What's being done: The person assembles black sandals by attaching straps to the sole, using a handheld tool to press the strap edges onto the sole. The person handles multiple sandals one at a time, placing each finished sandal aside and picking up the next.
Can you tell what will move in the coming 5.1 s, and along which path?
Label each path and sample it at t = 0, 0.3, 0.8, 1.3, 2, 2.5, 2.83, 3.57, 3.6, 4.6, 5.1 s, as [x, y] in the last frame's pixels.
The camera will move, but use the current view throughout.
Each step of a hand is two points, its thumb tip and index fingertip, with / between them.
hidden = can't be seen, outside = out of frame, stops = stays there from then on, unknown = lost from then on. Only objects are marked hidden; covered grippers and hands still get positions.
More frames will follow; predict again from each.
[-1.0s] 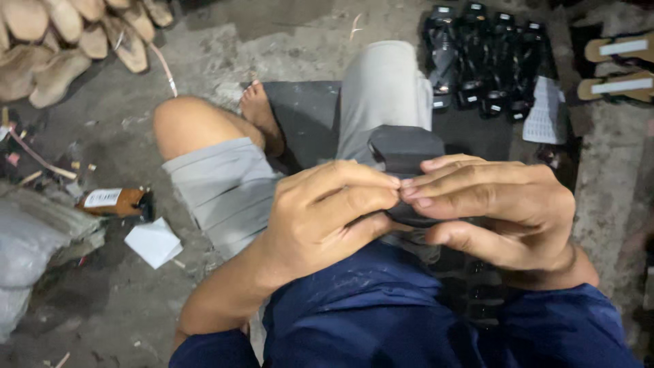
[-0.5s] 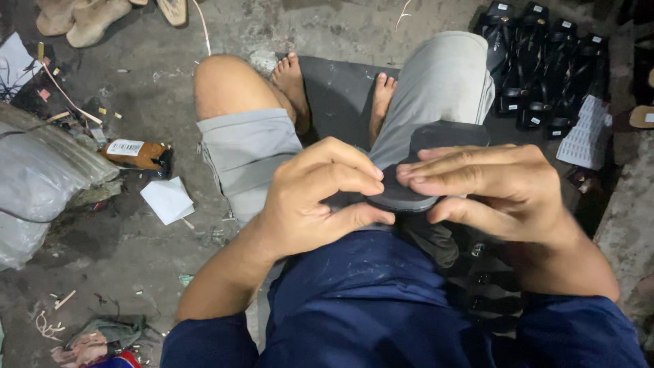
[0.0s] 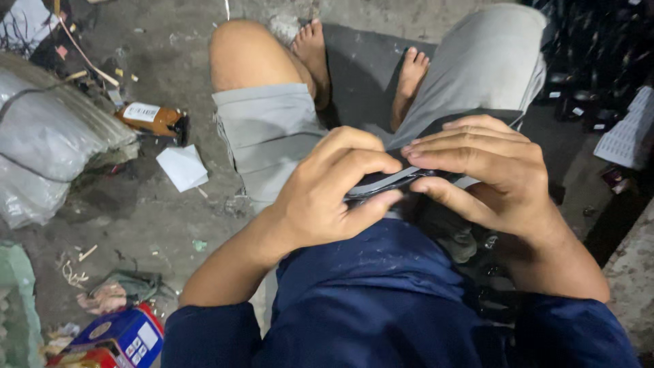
black sandal with gold buckle: [429, 164] [427, 153] [391, 162] [394, 153] [355, 104] [407, 66] [403, 77] [364, 127] [365, 129] [359, 128] [358, 133]
left hand: [395, 198]/[387, 167] [411, 198]/[394, 172] [363, 178]/[351, 151] [370, 158]/[378, 132] [359, 145]/[359, 138] [387, 141]/[380, 115] [392, 144]/[385, 128] [346, 127]/[346, 96] [347, 129]/[349, 98] [321, 91]/[324, 73] [337, 99]/[342, 86]
right hand: [414, 188]/[417, 159] [408, 184]/[415, 172] [417, 185]/[419, 155] [412, 156]/[422, 140] [394, 160]/[387, 157] [412, 123]/[409, 121] [405, 127]/[403, 119] [413, 158]/[393, 154] [419, 153]/[398, 148] [404, 178]/[395, 169] [394, 187]/[398, 181]

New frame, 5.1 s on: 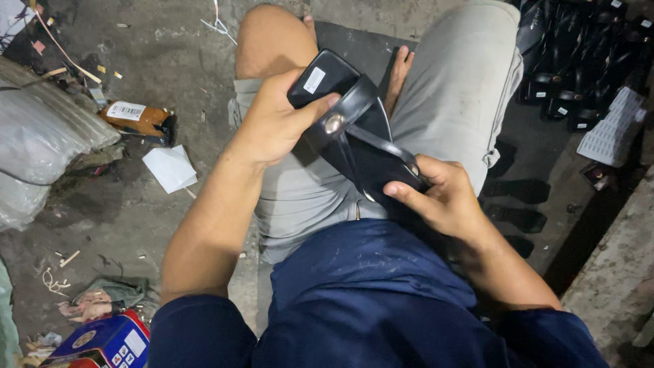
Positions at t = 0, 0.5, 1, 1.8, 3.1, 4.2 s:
black sandal with gold buckle: [356, 135] [354, 123] [374, 159] [391, 157] [402, 163] [389, 169]
black-handled hand tool: hidden hidden [428, 176] [462, 241] [469, 231] [481, 182]
left hand: [336, 100]/[340, 87] [368, 142]/[318, 50] [356, 182]/[382, 103] [381, 231]/[393, 98] [402, 228]/[407, 136] [391, 192]/[396, 104]
right hand: [390, 188]/[394, 182] [395, 208]/[396, 176] [422, 211]/[411, 180] [423, 250]/[421, 235] [422, 245]/[418, 235] [428, 198]/[427, 184]

